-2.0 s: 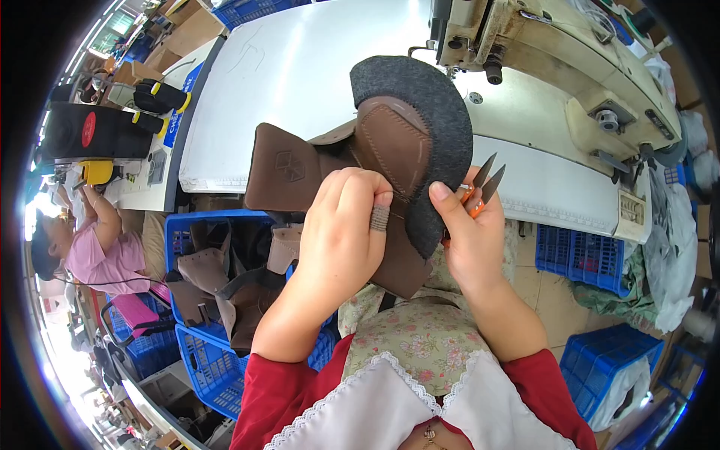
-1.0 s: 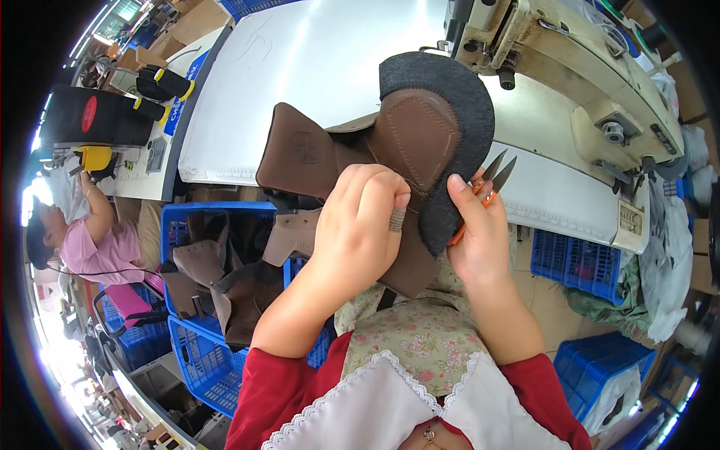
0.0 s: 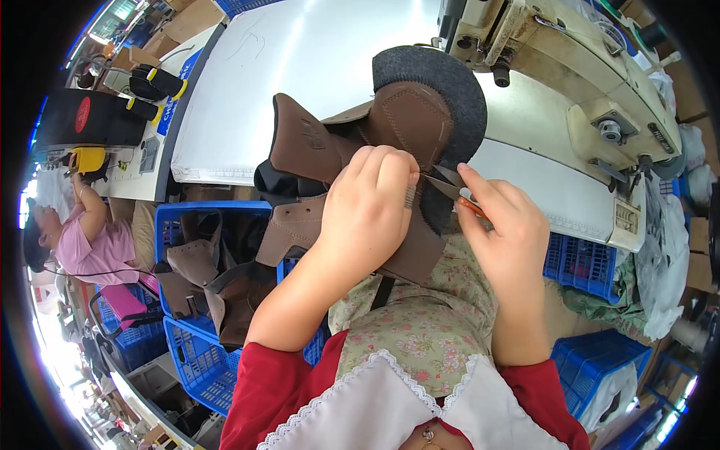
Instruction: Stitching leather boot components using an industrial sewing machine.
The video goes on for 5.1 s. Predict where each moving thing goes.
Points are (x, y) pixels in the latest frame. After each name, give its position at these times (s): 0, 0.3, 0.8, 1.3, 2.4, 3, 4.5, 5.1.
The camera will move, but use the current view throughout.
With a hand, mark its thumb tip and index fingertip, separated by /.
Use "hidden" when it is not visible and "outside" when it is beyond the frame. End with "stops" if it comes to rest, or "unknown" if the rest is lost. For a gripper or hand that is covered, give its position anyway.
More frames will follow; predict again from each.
brown leather boot upper: (382, 152) (379, 151) (380, 151) (380, 151) (377, 149) (379, 151) (245, 196) (271, 201)
orange-handled thread snips: (464, 199) (454, 187) (453, 185) (478, 185) (443, 189) (444, 188) hidden (503, 202)
left hand: (397, 181)/(403, 175) (397, 182)/(403, 174) (398, 183)/(406, 174) (392, 191)/(404, 177) (385, 198)/(400, 177) (395, 184)/(399, 179) (229, 282)/(212, 243) (216, 300)/(207, 261)
right hand: (463, 207)/(464, 172) (466, 204)/(461, 172) (468, 203)/(459, 172) (478, 195)/(483, 162) (461, 206)/(452, 177) (465, 205)/(454, 177) (364, 241)/(374, 224) (455, 192)/(458, 181)

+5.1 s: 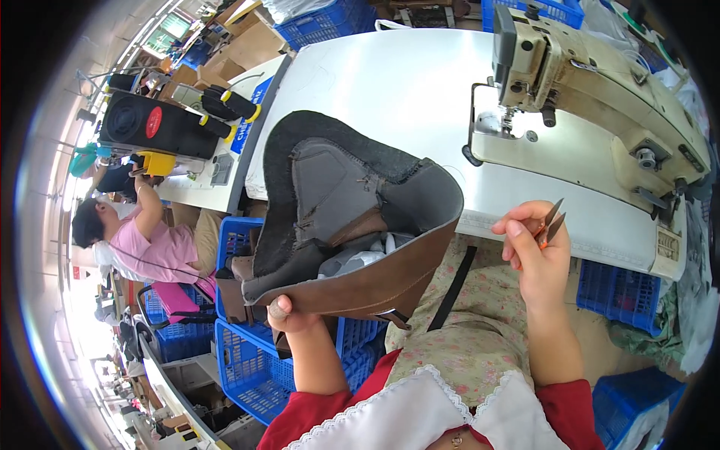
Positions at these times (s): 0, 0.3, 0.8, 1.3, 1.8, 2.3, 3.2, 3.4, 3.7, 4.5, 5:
brown leather boot upper: (349, 225) (271, 248) (169, 316) (252, 310) stops
orange-handled thread snips: (547, 232) (541, 222) (522, 217) (568, 197) (589, 195) (594, 200) stops
left hand: (284, 308)/(280, 272) (212, 307)/(213, 287) (213, 318)/(193, 303) (250, 288)/(229, 274) (447, 209)/(447, 166) (408, 259)/(404, 249) (465, 158)/(485, 140) (473, 154)/(502, 137) (468, 159)/(489, 145) (478, 125)/(469, 124) (472, 113)/(467, 108)
right hand: (509, 224)/(512, 214) (506, 214)/(507, 206) (497, 208)/(498, 200) (554, 205)/(563, 182) (588, 200)/(593, 187) (530, 128)/(527, 117) (511, 166)/(511, 147) (514, 168)/(512, 148) (514, 168)/(513, 148) (515, 168)/(510, 147) (515, 177)/(511, 156)

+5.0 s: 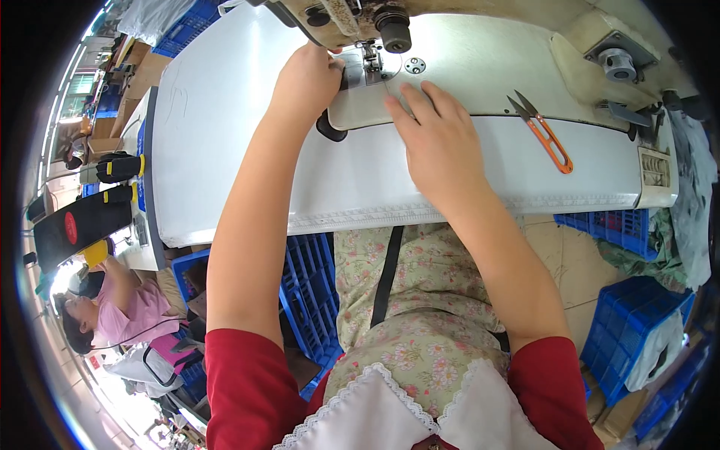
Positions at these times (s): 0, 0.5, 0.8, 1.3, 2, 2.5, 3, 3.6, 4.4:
left hand: (337, 60)/(331, 56) (344, 52)/(339, 48) (354, 48)/(346, 37) (319, 60)/(316, 40) (308, 76)/(303, 74) (303, 295)/(305, 288) (361, 82)/(344, 78) (346, 68)/(342, 65) (374, 70)/(369, 65)
right hand: (412, 127)/(399, 100) (414, 133)/(401, 106) (414, 135)/(404, 112) (415, 138)/(404, 118) (416, 134)/(402, 115) (413, 134)/(405, 117) (372, 142)/(363, 117) (371, 143)/(361, 121) (366, 141)/(356, 106)

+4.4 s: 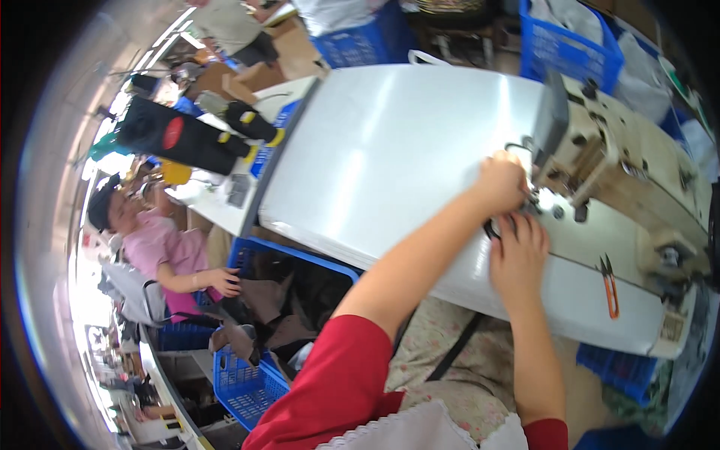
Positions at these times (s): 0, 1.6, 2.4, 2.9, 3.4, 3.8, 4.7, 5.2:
left hand: (517, 189)/(514, 183) (526, 192)/(525, 190) (479, 170)/(483, 170) (491, 169)/(495, 153) (466, 177)/(474, 156) (442, 225)/(448, 208) (435, 234)/(430, 221) (370, 438)/(383, 439)
right hand: (496, 243)/(502, 215) (544, 185)/(586, 162) (497, 237)/(508, 217) (468, 240)/(471, 219) (505, 262)/(504, 251) (504, 257)/(503, 246) (493, 258)/(500, 230) (481, 235)/(488, 196)

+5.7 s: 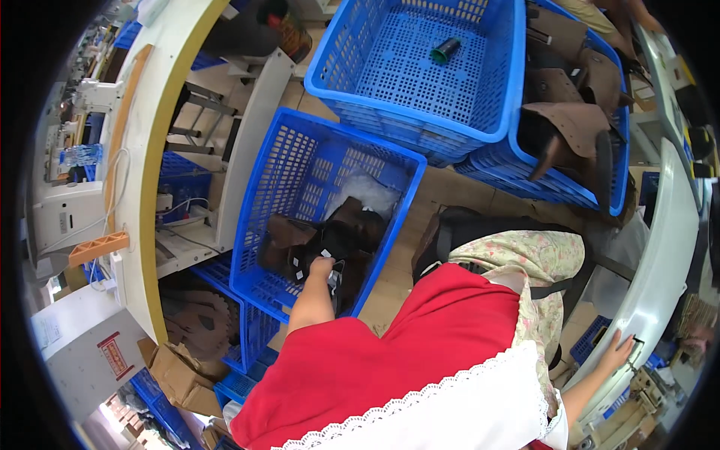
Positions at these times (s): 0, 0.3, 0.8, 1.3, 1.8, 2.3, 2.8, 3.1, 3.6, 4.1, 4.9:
brown leather boot upper: (287, 242) (287, 242) (287, 242) (290, 237) (286, 235) (265, 99) (680, 372) (645, 418) (639, 399) (646, 379) (647, 384)
left hand: (330, 260)/(329, 264) (385, 241)/(384, 244) (311, 233)/(314, 236) (291, 235)/(302, 237) (295, 229)/(297, 229) (259, 136)/(251, 126) (639, 278)/(629, 264) (606, 362)/(606, 370) (633, 384)/(651, 382) (650, 334)/(651, 329) (651, 349)/(647, 342)
right hand: (618, 329)/(632, 331) (622, 337)/(631, 341) (624, 344)/(632, 351) (619, 348)/(625, 357) (625, 345)/(625, 351) (629, 311)/(633, 312) (629, 336)/(631, 311) (617, 373)/(627, 345) (609, 376)/(619, 370) (607, 361)/(617, 352) (618, 381)/(625, 384)

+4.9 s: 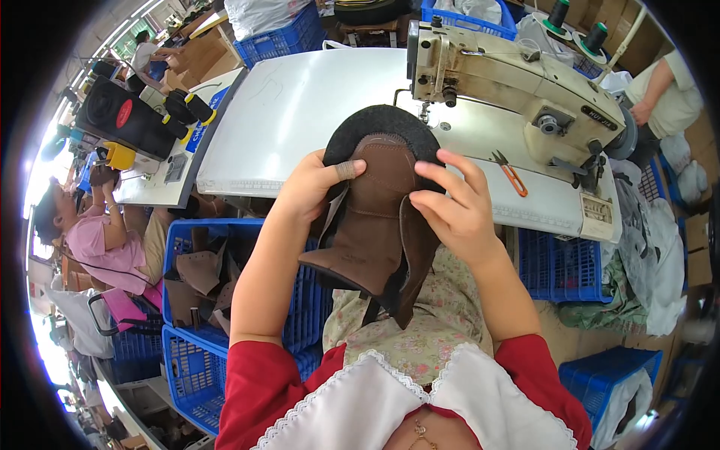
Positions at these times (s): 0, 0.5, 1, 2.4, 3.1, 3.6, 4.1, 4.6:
orange-handled thread snips: (511, 173) (511, 173) (511, 173) (444, 186) (512, 178) (543, 175) stops
brown leather boot upper: (377, 211) (380, 212) (383, 212) (380, 219) (374, 215) (402, 224) (420, 224) (422, 240)
left hand: (362, 163)/(366, 156) (359, 158)/(365, 152) (364, 163)/(367, 157) (354, 167)/(366, 156) (348, 169)/(356, 157) (400, 190)/(400, 176) (382, 151)/(394, 163) (379, 183)/(384, 185)
right hand: (424, 201)/(419, 195) (452, 240)/(453, 236) (491, 196)/(489, 191) (453, 193)/(446, 180) (510, 216)/(504, 190) (449, 182)/(448, 153) (466, 177)/(458, 153) (490, 201)/(487, 181)

